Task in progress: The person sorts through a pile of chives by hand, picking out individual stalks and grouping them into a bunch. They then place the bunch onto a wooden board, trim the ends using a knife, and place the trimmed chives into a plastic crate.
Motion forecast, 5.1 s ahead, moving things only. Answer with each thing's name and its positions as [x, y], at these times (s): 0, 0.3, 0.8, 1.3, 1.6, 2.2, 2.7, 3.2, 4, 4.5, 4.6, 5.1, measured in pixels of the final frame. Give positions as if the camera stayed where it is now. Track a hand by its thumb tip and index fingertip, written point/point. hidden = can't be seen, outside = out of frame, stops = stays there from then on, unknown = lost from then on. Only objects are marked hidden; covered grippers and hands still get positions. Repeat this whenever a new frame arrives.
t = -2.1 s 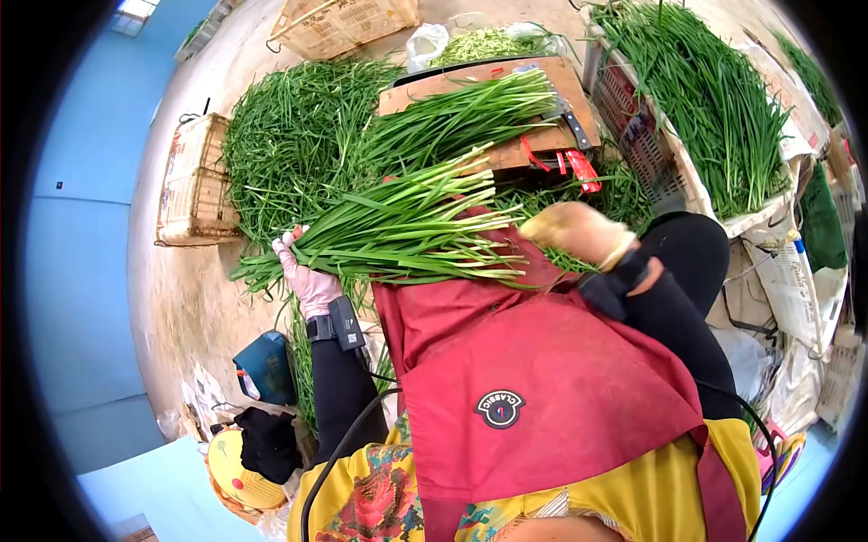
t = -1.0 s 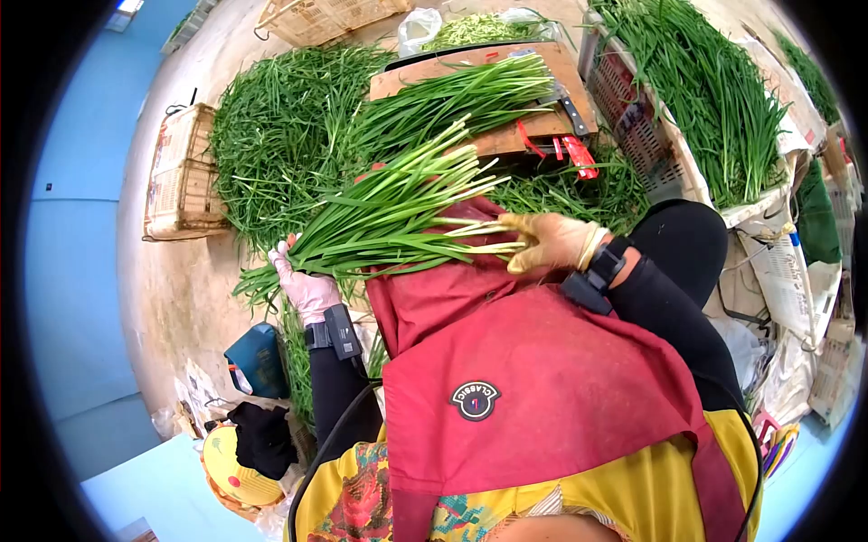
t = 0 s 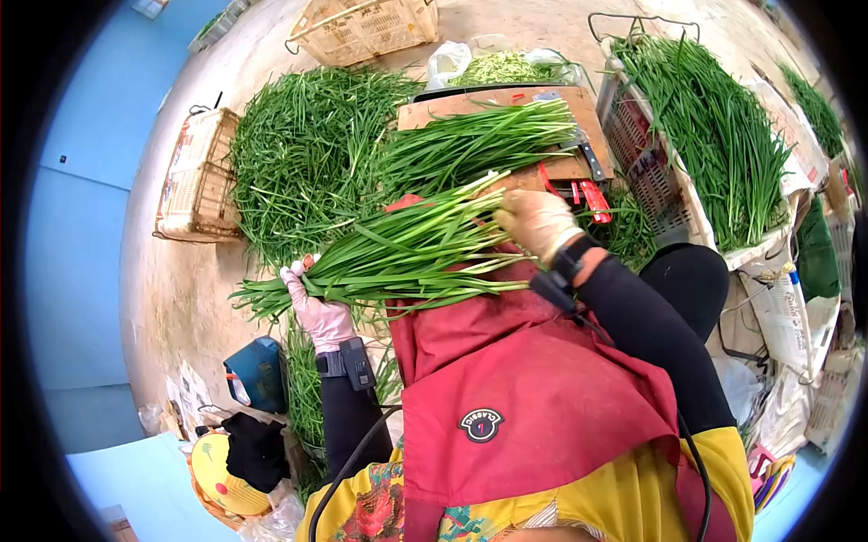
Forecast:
bunch of green chives: [384, 257] [384, 259] [384, 266] [378, 277] [376, 283] [380, 288] [375, 297] [371, 293] [410, 107] [413, 114] [413, 109] [439, 72]
left hand: [284, 271]/[296, 266] [282, 270]/[295, 268] [270, 272]/[291, 283] [280, 282]/[303, 304] [277, 287]/[301, 309] [286, 298]/[307, 316] [281, 303]/[301, 321] [273, 292]/[297, 308] [377, 30]/[382, 41] [384, 32]/[386, 40] [382, 29]/[385, 38] outside/[393, 14]
right hand: [501, 211]/[512, 211] [538, 227]/[522, 198] [585, 256]/[585, 255] [495, 246]/[498, 245] [535, 249]/[540, 246] [529, 234]/[526, 204] [506, 227]/[505, 233] [552, 250]/[561, 249] [376, 340]/[362, 283] [387, 297]/[398, 286] [383, 321]/[397, 306] [512, 257]/[475, 256]

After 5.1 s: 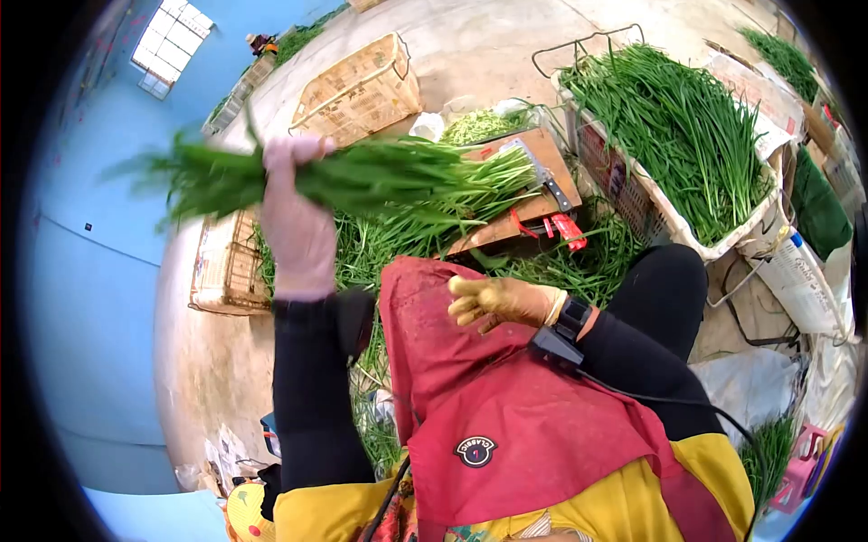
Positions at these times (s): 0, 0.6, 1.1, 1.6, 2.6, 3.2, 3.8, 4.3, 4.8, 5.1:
bunch of green chives: [339, 176] [439, 343] [442, 329] [467, 342] [480, 341] [482, 338] [482, 339] [484, 339] [467, 333] [451, 323]
left hand: [274, 141]/[307, 152] [394, 434]/[412, 420] [427, 289]/[450, 256] [484, 347]/[504, 322] [498, 344]/[513, 320] [499, 346]/[516, 323] [496, 347]/[512, 322] [496, 351]/[513, 326] [467, 316]/[497, 311] [456, 303]/[487, 291]
right hand: [462, 289]/[444, 295] [496, 243]/[472, 247] [475, 248]/[454, 235] [557, 223]/[554, 229] [507, 293]/[490, 277] [511, 288]/[502, 285] [517, 288]/[513, 289] [504, 272]/[497, 273] [514, 237]/[486, 237] [548, 224]/[524, 232]

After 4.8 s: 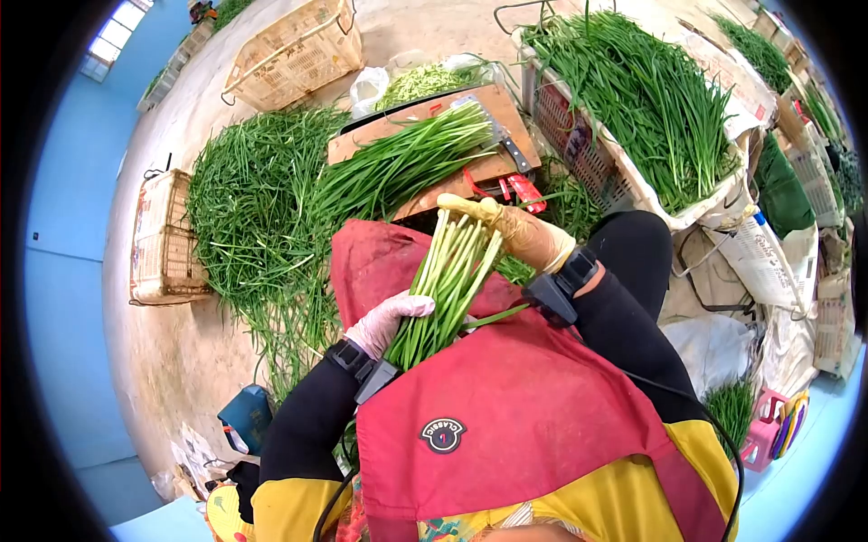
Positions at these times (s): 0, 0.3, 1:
bunch of green chives: [431, 318] [414, 309] [432, 314]
left hand: [432, 300]/[462, 289] [420, 288]/[451, 268] [446, 295]/[478, 272]
right hand: [484, 205]/[447, 204] [519, 189]/[487, 197] [489, 245]/[456, 215]

